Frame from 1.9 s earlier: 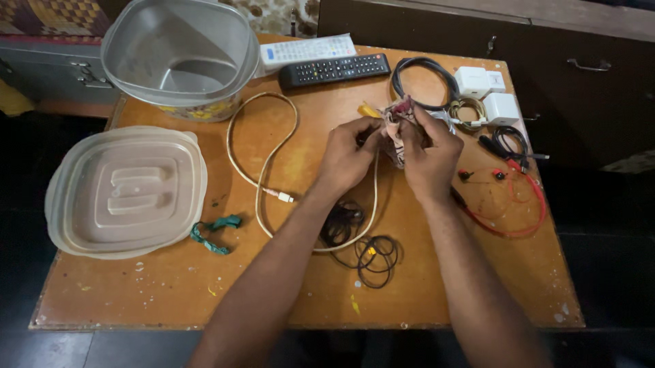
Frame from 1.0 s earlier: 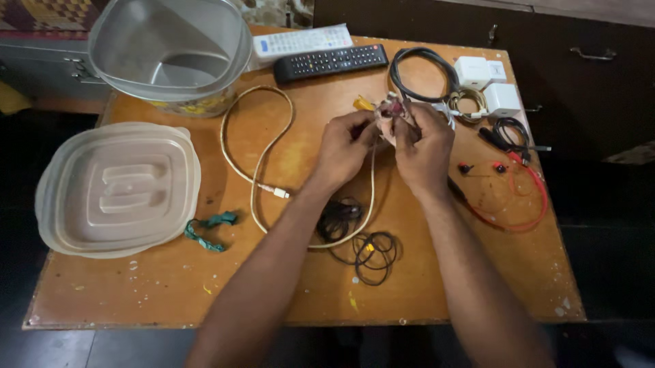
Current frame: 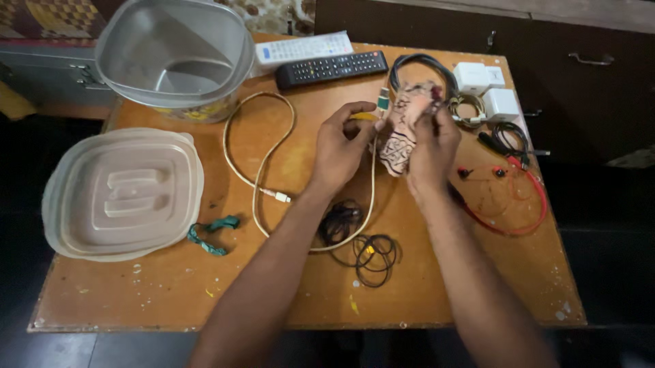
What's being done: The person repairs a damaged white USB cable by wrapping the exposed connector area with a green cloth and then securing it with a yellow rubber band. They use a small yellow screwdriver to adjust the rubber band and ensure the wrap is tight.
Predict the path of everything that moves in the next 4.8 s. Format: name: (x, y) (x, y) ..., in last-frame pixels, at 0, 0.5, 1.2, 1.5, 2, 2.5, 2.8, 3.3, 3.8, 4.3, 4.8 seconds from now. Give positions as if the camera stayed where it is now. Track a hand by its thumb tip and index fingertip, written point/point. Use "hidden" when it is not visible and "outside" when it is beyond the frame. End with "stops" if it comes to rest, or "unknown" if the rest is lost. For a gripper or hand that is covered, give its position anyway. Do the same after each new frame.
pink patterned cloth: (406, 128) (389, 143) (412, 129) (385, 141) (397, 145) (401, 145) (401, 146) (397, 145) (412, 134) (396, 142) (393, 146)
left hand: (372, 128)/(372, 114) (375, 130)/(378, 125) (378, 130)/(378, 128) (375, 130)/(374, 128) (380, 129)/(384, 122) (380, 132)/(387, 119) (380, 132)/(384, 119) (384, 129)/(383, 117) (373, 121)/(373, 118) (370, 131)/(375, 124) (384, 137)/(379, 131)
right hand: (421, 113)/(416, 100) (393, 118)/(387, 114) (436, 108)/(432, 98) (393, 122)/(388, 112) (416, 117)/(401, 114) (416, 117)/(400, 115) (417, 116)/(401, 118) (410, 115)/(397, 106) (442, 106)/(433, 95) (406, 115)/(402, 113) (409, 117)/(405, 113)

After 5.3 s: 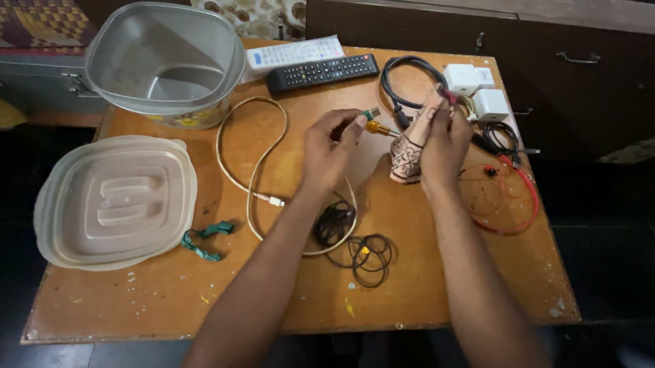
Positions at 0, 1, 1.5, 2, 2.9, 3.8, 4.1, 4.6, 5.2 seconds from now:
pink patterned cloth: (417, 140) (391, 143) (378, 148) (409, 137) (392, 157) (351, 173) (365, 170) stops
yellow screwdriver: (381, 129) (381, 129) (381, 129) (381, 129) (381, 129) (381, 129) (381, 129) (437, 115) (416, 85)
left hand: (362, 121)/(362, 116) (378, 134)/(375, 125) (366, 131)/(366, 123) (367, 125)/(371, 117) (367, 127)/(374, 124) (352, 129)/(352, 122) (335, 121)/(334, 102) (335, 114)/(336, 102) (349, 116)/(348, 105)
right hand: (444, 99)/(426, 109) (409, 108)/(394, 106) (385, 118)/(383, 112) (442, 100)/(428, 97) (390, 125)/(389, 117) (354, 171)/(358, 164) (383, 142)/(383, 122) (400, 129)/(399, 116) (379, 109)/(384, 103)

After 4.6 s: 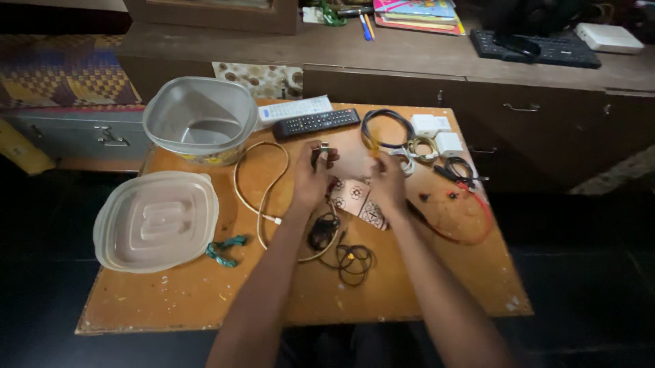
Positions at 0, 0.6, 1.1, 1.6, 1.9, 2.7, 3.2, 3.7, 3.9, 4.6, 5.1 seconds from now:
left hand: (325, 154)/(325, 145) (335, 155)/(334, 147) (336, 154)/(335, 149) (336, 155)/(336, 149) (337, 155)/(336, 149) (338, 155)/(338, 149) (338, 152)/(336, 135) (345, 157)/(342, 138) stops
right hand: (374, 165)/(373, 155) (357, 150)/(361, 146) stops

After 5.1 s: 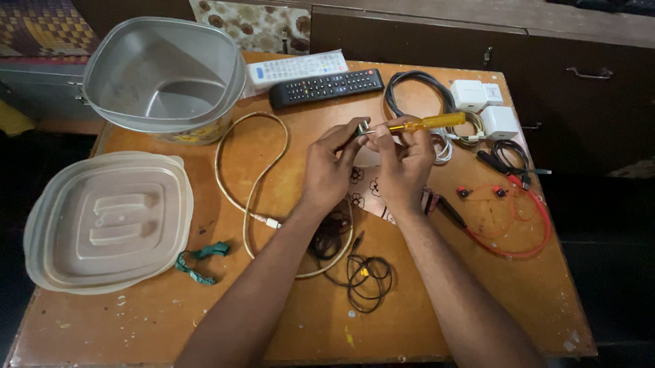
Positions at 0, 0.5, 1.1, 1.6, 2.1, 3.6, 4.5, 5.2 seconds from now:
yellow screwdriver: (421, 124) (419, 130) (416, 136) (416, 136) (415, 138) (417, 136) (423, 127) (425, 125)

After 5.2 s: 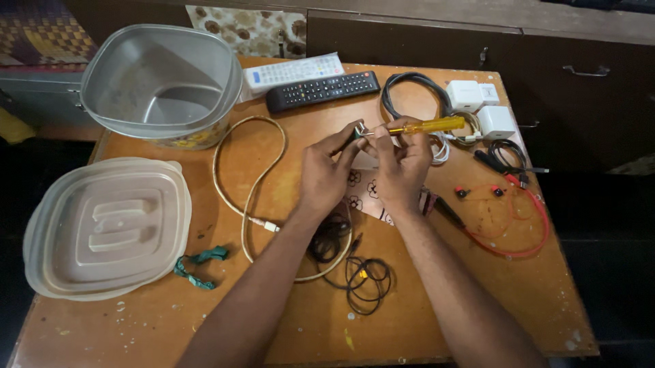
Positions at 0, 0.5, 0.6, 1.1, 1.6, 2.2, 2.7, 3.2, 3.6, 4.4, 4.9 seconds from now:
yellow screwdriver: (420, 127) (420, 126) (419, 126) (434, 125) (430, 129) (426, 131) (419, 130) (415, 129) (416, 131) (423, 100) (392, 114)
left hand: (359, 143)/(357, 121) (358, 144)/(356, 121) (359, 144)/(357, 122) (369, 152)/(368, 128) (365, 147)/(358, 131) (358, 147)/(356, 130) (355, 149)/(355, 135) (354, 148)/(353, 137) (354, 150)/(353, 139) (347, 147)/(342, 112) (350, 150)/(335, 113)
right hand: (382, 130)/(388, 126) (384, 130)/(390, 125) (383, 128)/(390, 123) (402, 123)/(411, 109) (391, 129)/(402, 113) (386, 132)/(391, 125) (382, 133)/(389, 129) (377, 135)/(385, 129) (378, 135)/(385, 130) (395, 125)/(403, 105) (398, 142)/(403, 131)

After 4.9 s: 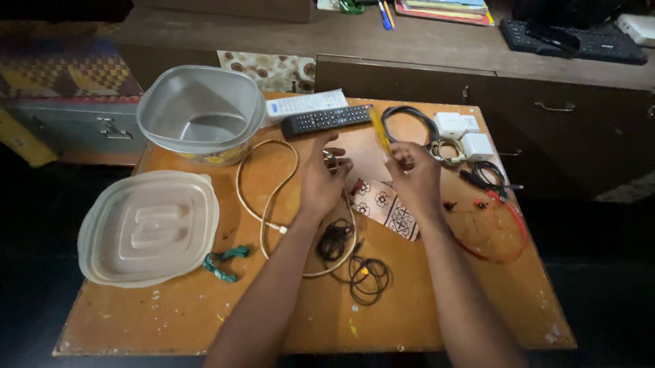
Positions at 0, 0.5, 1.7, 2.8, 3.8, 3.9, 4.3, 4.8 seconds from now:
pink patterned cloth: (384, 206) (384, 206) (369, 184) (376, 173) (378, 178) (383, 168) (373, 179) (374, 180)
yellow screwdriver: (382, 137) (368, 152) (362, 145) stops
left hand: (348, 166)/(336, 137) (339, 168)/(336, 138) (354, 167)/(354, 157) (359, 169)/(359, 160) (357, 169)/(358, 161) (355, 167)/(359, 157) stops
right hand: (387, 159)/(391, 150) (369, 174)/(373, 166) (366, 161)/(367, 158) (376, 160)/(377, 144) (372, 165)/(376, 150) (381, 153)/(383, 145) (368, 171)/(370, 156) (365, 170)/(375, 157)

